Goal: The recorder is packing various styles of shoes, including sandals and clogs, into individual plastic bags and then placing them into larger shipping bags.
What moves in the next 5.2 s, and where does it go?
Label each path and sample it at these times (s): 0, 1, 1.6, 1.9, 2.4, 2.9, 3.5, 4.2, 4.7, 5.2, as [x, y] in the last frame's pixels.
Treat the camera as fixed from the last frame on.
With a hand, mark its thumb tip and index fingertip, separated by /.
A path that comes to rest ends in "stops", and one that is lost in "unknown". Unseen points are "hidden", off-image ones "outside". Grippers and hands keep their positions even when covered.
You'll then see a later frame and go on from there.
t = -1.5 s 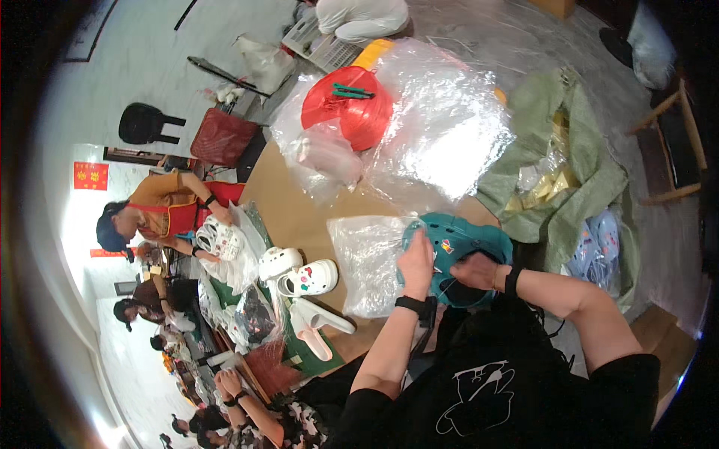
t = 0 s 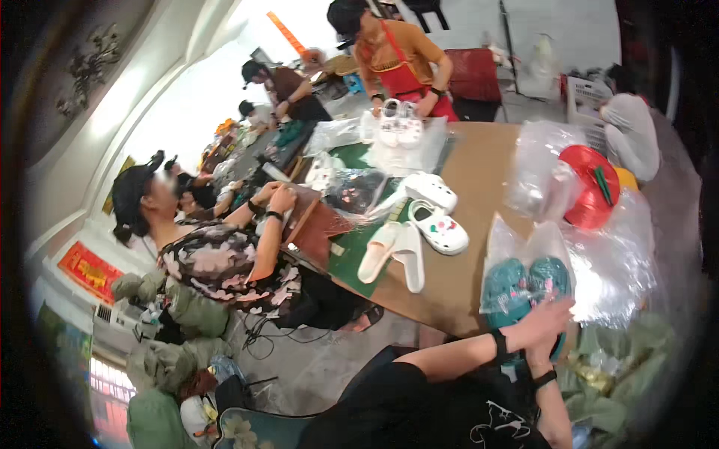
pair of teal clogs: [526, 297] hidden hidden hidden hidden hidden hidden hidden hidden [549, 259]
white-backed plastic bag: [526, 267] [562, 206] [549, 210] [506, 218] [592, 206] [597, 204] [604, 209] [611, 237] [581, 234] [555, 230]
left hand: [558, 326]/[566, 315] [502, 301]/[507, 277] [499, 330]/[503, 313] [546, 344]/[569, 314] [487, 291]/[490, 264] [498, 306]/[503, 297] [497, 311]/[501, 298] [513, 328]/[515, 311] [515, 356]/[520, 305] [478, 353]/[498, 346]

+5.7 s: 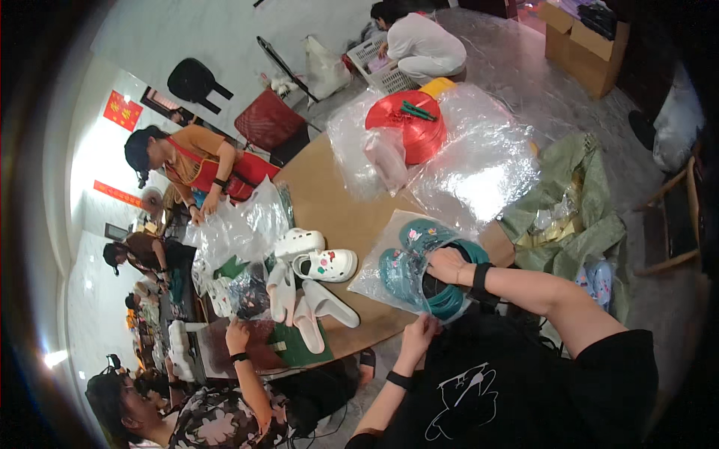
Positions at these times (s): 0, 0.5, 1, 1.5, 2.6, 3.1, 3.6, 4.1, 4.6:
pair of teal clogs: [430, 267] [402, 251] stops
white-backed plastic bag: [410, 264] [404, 260] [411, 256] [412, 255] [411, 257] [422, 247] [425, 241] [420, 243] [419, 242]
left hand: [436, 318]/[431, 321] [430, 322]/[428, 324] [470, 281]/[463, 261] [438, 319]/[435, 320] [478, 256]/[484, 255] [475, 235]/[482, 233] [478, 244]/[486, 244] [443, 281]/[446, 281] [427, 289]/[431, 288]
right hand: [429, 266]/[433, 262] [466, 248]/[463, 243] [477, 238]/[481, 237] [476, 240]/[479, 243] [478, 243]/[480, 245] [492, 233]/[492, 234] [498, 229]/[499, 229] [497, 225]/[500, 225] [494, 225]/[497, 222]

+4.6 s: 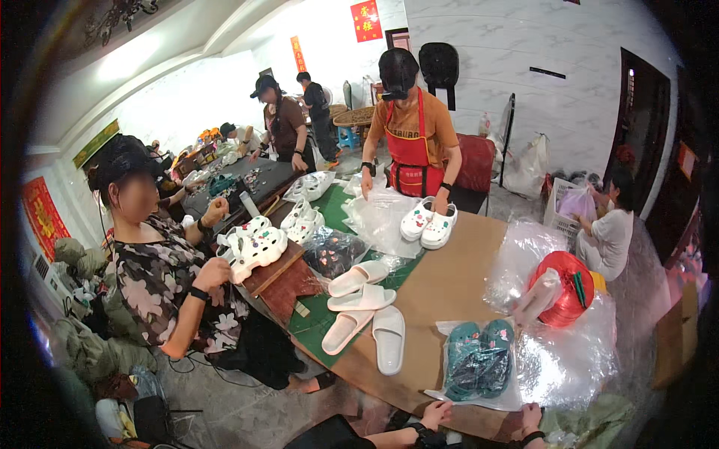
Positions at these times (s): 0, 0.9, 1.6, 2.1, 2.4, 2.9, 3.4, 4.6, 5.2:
pair of teal clogs: [479, 359] [475, 363] [464, 353] [525, 415] outside outside outside outside outside
white-backed plastic bag: [479, 366] [475, 362] [462, 356] [523, 416] outside outside outside outside outside
left hand: [450, 401]/[450, 403] [428, 384]/[424, 383] [413, 376]/[418, 379] [443, 408]/[452, 412] outside outside outside outside [421, 382]/[424, 380]
right hand: [526, 407]/[528, 407] [493, 388]/[499, 390] [466, 381]/[483, 371] outside/[528, 445] unknown

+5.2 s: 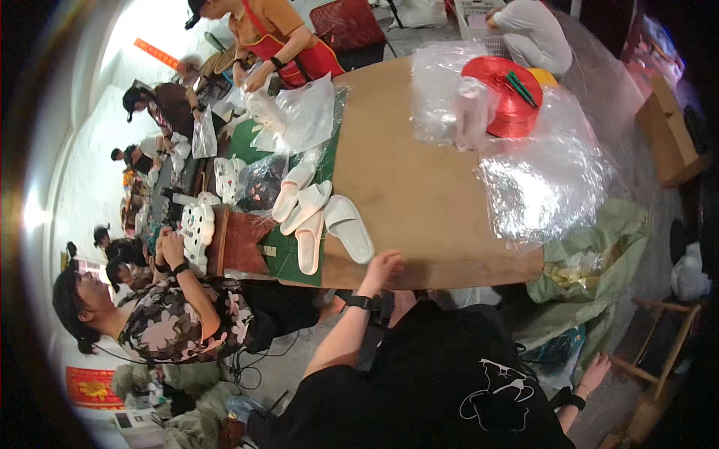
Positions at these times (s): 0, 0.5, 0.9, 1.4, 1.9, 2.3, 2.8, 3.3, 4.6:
pair of white slide sandals: [330, 235] [322, 238] [328, 242] [384, 237] [437, 230] [440, 225] [440, 232] stops
clear plastic bag: hidden hidden hidden [527, 198] [522, 191] [458, 196] [407, 214] [400, 202] [376, 220]
left hand: [398, 257]/[401, 252] [340, 236]/[310, 237] [327, 243]/[325, 242] [380, 237]/[375, 234] [427, 248]/[421, 235] [428, 217]/[433, 213] [360, 211]/[365, 211] [349, 197]/[351, 194] [385, 232]/[388, 223]
right hand: [599, 354]/[604, 353] [554, 288]/[558, 279] [538, 318]/[544, 311] [541, 240]/[540, 227] [541, 224]/[541, 212] [442, 248]/[432, 237] [479, 239]/[487, 232] [460, 242]/[462, 242] [444, 285]/[440, 293]

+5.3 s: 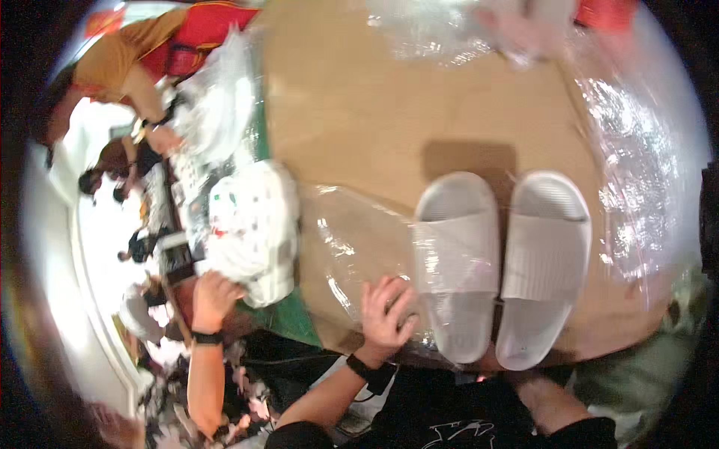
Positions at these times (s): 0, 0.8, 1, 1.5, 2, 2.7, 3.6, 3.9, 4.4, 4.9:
pair of white slide sandals: [501, 269] [501, 269] [501, 269] [501, 269] [484, 246] [517, 343] [482, 345] [469, 329] [507, 325] [507, 305]
clear plastic bag: [382, 269] [382, 269] [382, 269] [382, 269] [382, 269] [360, 283] [384, 328] [411, 353] [478, 328] [511, 322]
left hand: [416, 314]/[411, 290] [400, 298]/[391, 275] [415, 292]/[405, 269] [405, 286]/[400, 267] [395, 287]/[399, 275] [396, 305]/[395, 289] [456, 329]/[444, 291] [484, 361]/[508, 356] [432, 378]/[409, 337] [468, 344]/[487, 332]
right hand: [428, 315]/[426, 300] [480, 278]/[471, 269] [504, 265]/[494, 256] [525, 339]/[538, 307] [478, 239]/[500, 227] [514, 353]/[523, 351] [473, 353]/[481, 348] [465, 346]/[472, 333] [513, 342]/[526, 331] [506, 356]/[523, 342]

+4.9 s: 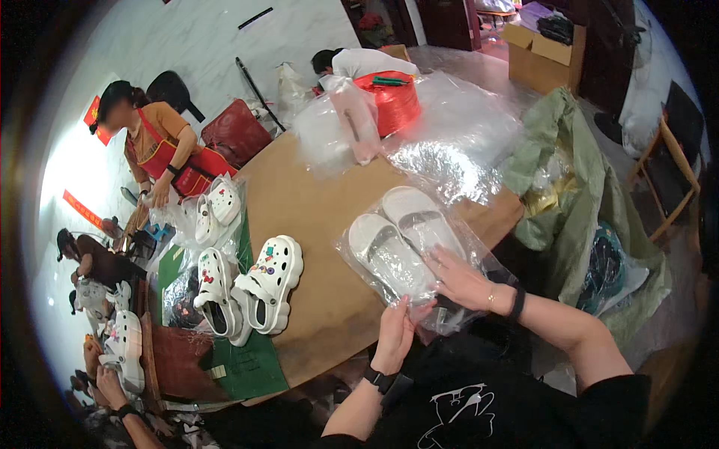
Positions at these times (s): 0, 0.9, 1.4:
pair of white slide sandals: [407, 245] [417, 238] [586, 164]
clear plastic bag: [418, 256] [420, 247] [581, 178]
left hand: [407, 297]/[419, 291] [440, 293]/[442, 278] [523, 207]/[527, 203]
right hand: [435, 283]/[429, 255] [473, 269]/[464, 267] [598, 219]/[602, 201]

